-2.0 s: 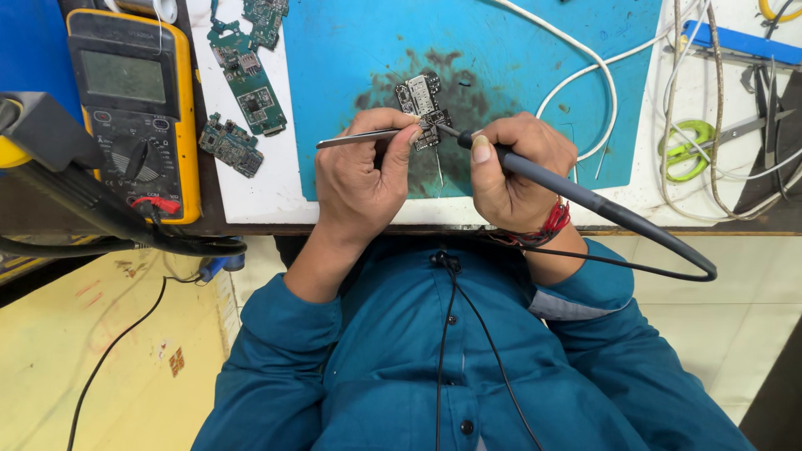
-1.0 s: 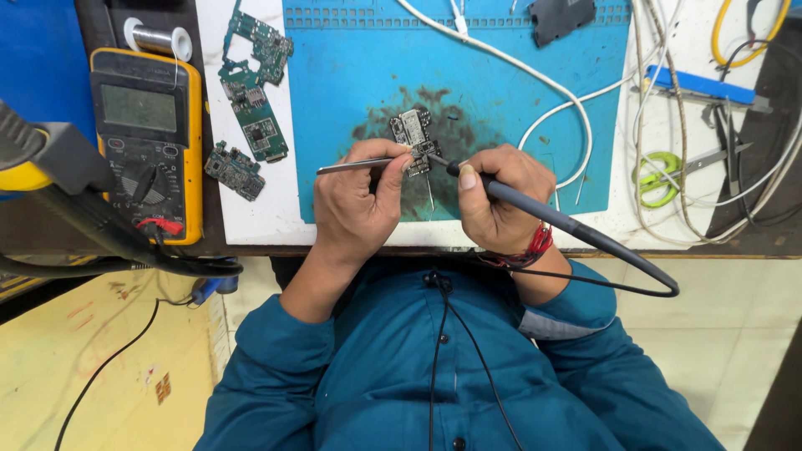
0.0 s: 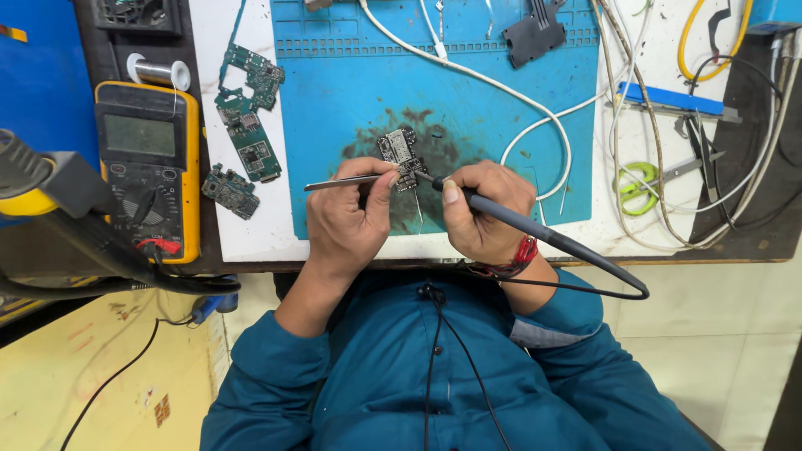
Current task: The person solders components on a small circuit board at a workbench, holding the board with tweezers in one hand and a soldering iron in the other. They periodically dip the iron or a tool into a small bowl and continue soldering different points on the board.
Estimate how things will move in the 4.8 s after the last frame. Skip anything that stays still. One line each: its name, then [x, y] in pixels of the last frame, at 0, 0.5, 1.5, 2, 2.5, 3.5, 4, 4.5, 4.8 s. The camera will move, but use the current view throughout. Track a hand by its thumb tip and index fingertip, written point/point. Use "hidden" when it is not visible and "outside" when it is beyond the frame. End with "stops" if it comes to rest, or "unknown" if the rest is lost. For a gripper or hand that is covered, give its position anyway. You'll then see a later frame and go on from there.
grey soldering iron: [506, 217] [490, 205] [490, 198] stops
metal tweezers: [355, 180] [334, 169] [326, 159] stops
left hand: [394, 171]/[388, 166] [374, 160]/[365, 154] [370, 151]/[358, 145] stops
right hand: [450, 180]/[455, 186] [431, 169]/[439, 175] [430, 157]/[436, 167] [430, 156]/[437, 165] stops

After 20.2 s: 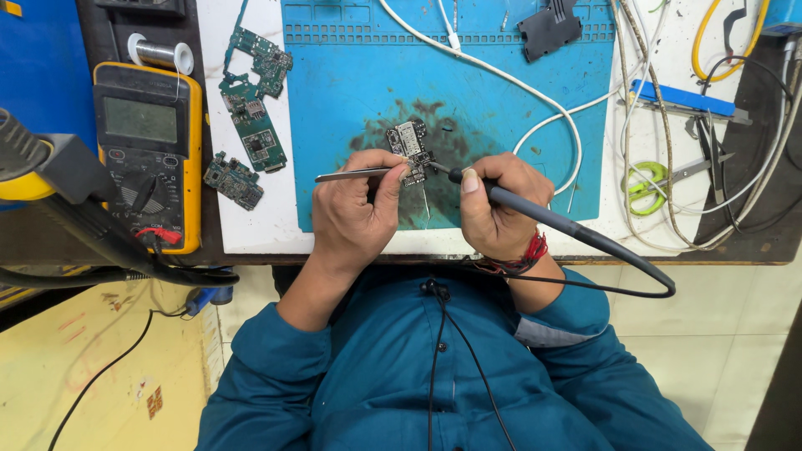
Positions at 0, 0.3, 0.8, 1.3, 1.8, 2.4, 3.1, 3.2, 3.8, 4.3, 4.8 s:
grey soldering iron: [526, 208] [528, 207] [528, 206] [484, 195] [442, 180] [447, 179] [448, 178] [449, 177] stops
metal tweezers: [362, 173] [362, 173] [364, 173] [360, 168] [199, 60] [193, 29] outside [228, 68] [215, 140] [260, 129] [252, 133]
round blue tin of flux paste: hidden hidden hidden hidden hidden hidden outside [280, 34] [313, 106] stops
left hand: [404, 166]/[396, 159] [403, 165]/[395, 158] [405, 166]/[397, 159] [400, 163]/[394, 156] [247, 28]/[235, 2] outside outside [281, 56]/[282, 54] [266, 109]/[256, 96] [307, 109]/[296, 94] [295, 110]/[287, 100]
right hand: [470, 169]/[474, 177] [471, 167]/[475, 177] [472, 167]/[478, 177] [450, 156]/[456, 140] [413, 176]/[422, 131] [413, 172]/[429, 127] stops

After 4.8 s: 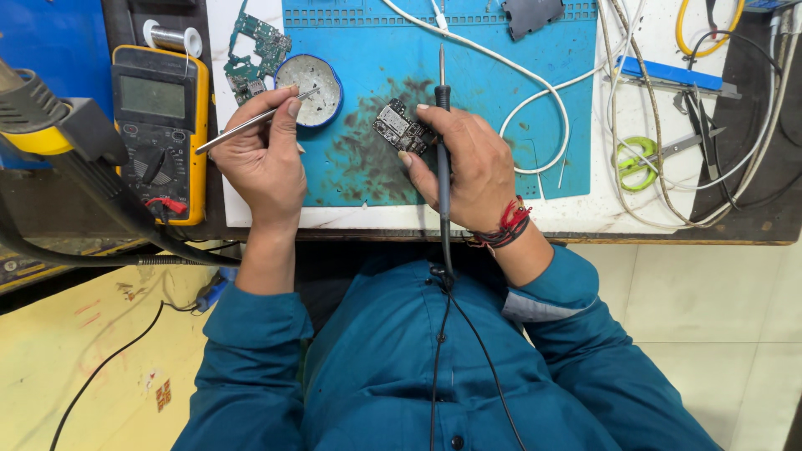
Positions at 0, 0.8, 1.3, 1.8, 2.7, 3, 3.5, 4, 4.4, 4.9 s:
grey soldering iron: [444, 157] [462, 152] [494, 159] [526, 178] [522, 176] [522, 178] [453, 173] [477, 164] [518, 190] [509, 193]
metal tweezers: [254, 120] [281, 142] [315, 150] [361, 145] [364, 145] [364, 146] [366, 144] [353, 145] [354, 142] [359, 143]
left hand: [295, 99]/[287, 90] [318, 121]/[309, 114] [364, 141]/[360, 129] [401, 138]/[401, 125] [401, 136]/[400, 125] [400, 138]/[398, 127] [401, 136]/[398, 125] [395, 136]/[390, 128] stops
right hand: [406, 154]/[423, 108] [428, 140]/[460, 92] [463, 128]/[478, 105] [476, 144]/[478, 142] [475, 144]/[478, 144] [473, 146]/[477, 146] [427, 151]/[426, 120] [444, 148]/[471, 109] [466, 155]/[467, 153] [450, 160]/[454, 158]

